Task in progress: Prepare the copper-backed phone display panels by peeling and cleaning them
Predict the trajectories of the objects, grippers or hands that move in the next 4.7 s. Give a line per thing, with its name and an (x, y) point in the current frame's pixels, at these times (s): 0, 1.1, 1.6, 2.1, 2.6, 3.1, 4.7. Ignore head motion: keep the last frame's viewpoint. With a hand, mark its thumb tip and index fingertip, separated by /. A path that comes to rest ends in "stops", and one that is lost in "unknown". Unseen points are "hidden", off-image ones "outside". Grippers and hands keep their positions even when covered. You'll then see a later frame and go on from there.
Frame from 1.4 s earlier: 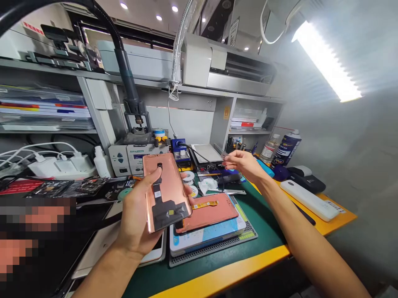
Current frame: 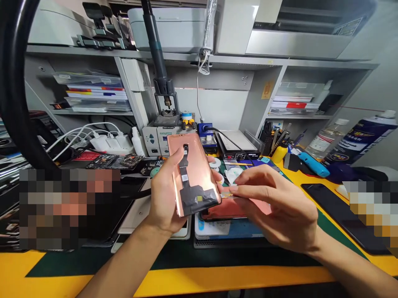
copper-backed display panel with black flex cable: (193, 174) (189, 175) (188, 175) (189, 176) (191, 177) (192, 178) (236, 217)
small white wipe: (226, 191) (221, 217) (220, 217) (221, 215) (222, 213) (221, 210) hidden
left hand: (186, 150)/(215, 159) (179, 146)/(213, 157) (177, 147)/(213, 158) (180, 147)/(212, 158) (182, 150)/(211, 158) (185, 150)/(211, 157) (228, 169)/(246, 175)
right hand: (242, 196)/(229, 194) (237, 217)/(222, 217) (238, 218)/(224, 216) (240, 219)/(224, 217) (244, 216)/(225, 214) (245, 215)/(225, 217) (250, 161)/(247, 166)

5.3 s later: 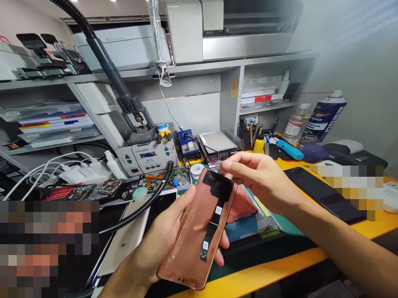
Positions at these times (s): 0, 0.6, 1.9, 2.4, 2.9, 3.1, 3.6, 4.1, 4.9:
copper-backed display panel with black flex cable: (199, 228) (202, 231) (205, 233) (205, 234) (204, 234) stops
left hand: (196, 186)/(230, 219) (195, 191)/(234, 225) (196, 197)/(237, 234) (196, 198)/(235, 226) (195, 198)/(234, 233) (193, 199)/(234, 236) (194, 198)/(234, 230) (194, 198)/(237, 234) (193, 197)/(237, 234)
right hand: (222, 163)/(227, 173) (222, 164)/(223, 176) (219, 167)/(218, 176) (217, 169)/(217, 177) (216, 175)/(221, 182) (215, 176)/(220, 182) (215, 174)/(219, 184) (215, 173)/(218, 184) (216, 171)/(227, 185)

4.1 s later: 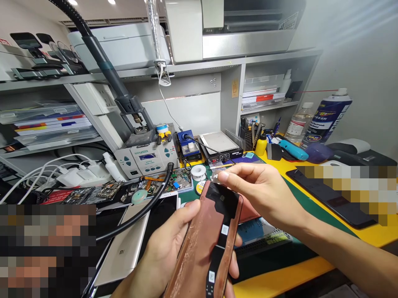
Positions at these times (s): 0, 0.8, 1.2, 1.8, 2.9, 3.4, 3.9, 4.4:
left hand: (196, 202)/(242, 241) (195, 202)/(242, 242) (196, 204)/(244, 245) (196, 203)/(243, 245) (196, 202)/(242, 245) (197, 202)/(241, 244) (197, 203)/(244, 251) (197, 203)/(243, 252)
right hand: (218, 176)/(221, 188) (219, 174)/(230, 189) (220, 175)/(224, 186) (220, 174)/(224, 187) (219, 177)/(227, 190) (220, 177)/(229, 192) (221, 178)/(230, 190) (219, 178)/(226, 189)

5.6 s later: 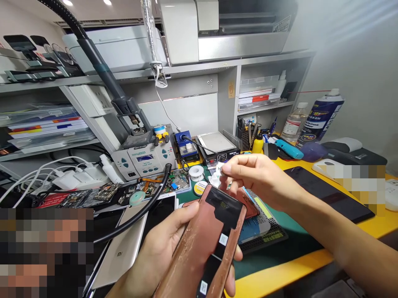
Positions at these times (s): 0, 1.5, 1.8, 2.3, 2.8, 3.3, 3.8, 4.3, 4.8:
copper-backed display panel with black flex cable: (204, 248) (180, 238) (179, 236) (178, 237) (175, 231) (173, 230) stops
small white wipe: (218, 169) (239, 156) hidden hidden hidden hidden hidden hidden hidden
gray handheld rotary tool: hidden (236, 169) (236, 169) (240, 174) (248, 147) (240, 141) (242, 146) (284, 134) (269, 150)
left hand: (197, 202)/(242, 243) (184, 186)/(211, 212) (183, 186)/(211, 214) (185, 191)/(207, 203) (179, 187)/(204, 206) (175, 184)/(202, 200) (178, 186)/(203, 208) (179, 187)/(202, 207) (179, 186)/(203, 204)
right hand: (220, 168)/(229, 182) (237, 156)/(240, 154) (241, 158)/(243, 155) (246, 177)/(244, 174) (253, 156)/(252, 148) (241, 147)/(241, 149) (239, 151)/(240, 152) (277, 123)/(278, 125) (260, 125)/(262, 124)

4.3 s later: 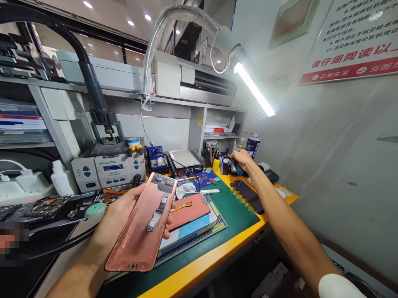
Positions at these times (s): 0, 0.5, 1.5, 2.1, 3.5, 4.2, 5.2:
copper-backed display panel with black flex cable: (144, 223) (144, 223) (148, 230) (133, 185) (138, 184) (149, 186) (145, 177)
gray handheld rotary tool: (232, 157) (223, 167) stops
slim metal scalpel: hidden hidden hidden hidden (191, 157) (195, 169) (200, 192)
left hand: (155, 188)/(170, 204) (154, 188)/(171, 202) (157, 191)/(175, 209) (168, 198)/(162, 177) (137, 188)/(148, 174) (140, 185)/(164, 186) (133, 168)/(156, 163)
right hand: (227, 149)/(228, 150) (217, 149)/(219, 149) (169, 195)/(158, 177) (172, 195)/(167, 186) (196, 166)/(195, 168) (180, 179)/(176, 179) (174, 199)/(167, 197)

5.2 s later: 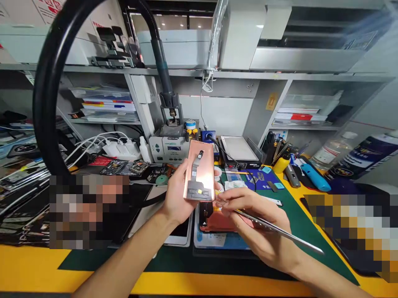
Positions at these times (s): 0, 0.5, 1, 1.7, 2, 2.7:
slim metal scalpel: (274, 228) (263, 237) (260, 236) (261, 242) (260, 242) (262, 207)
right hand: (231, 214)/(224, 212) (226, 217)/(216, 214) (228, 216)/(216, 214) (227, 220)/(216, 215) (226, 221)/(215, 219) (228, 201)/(227, 198)

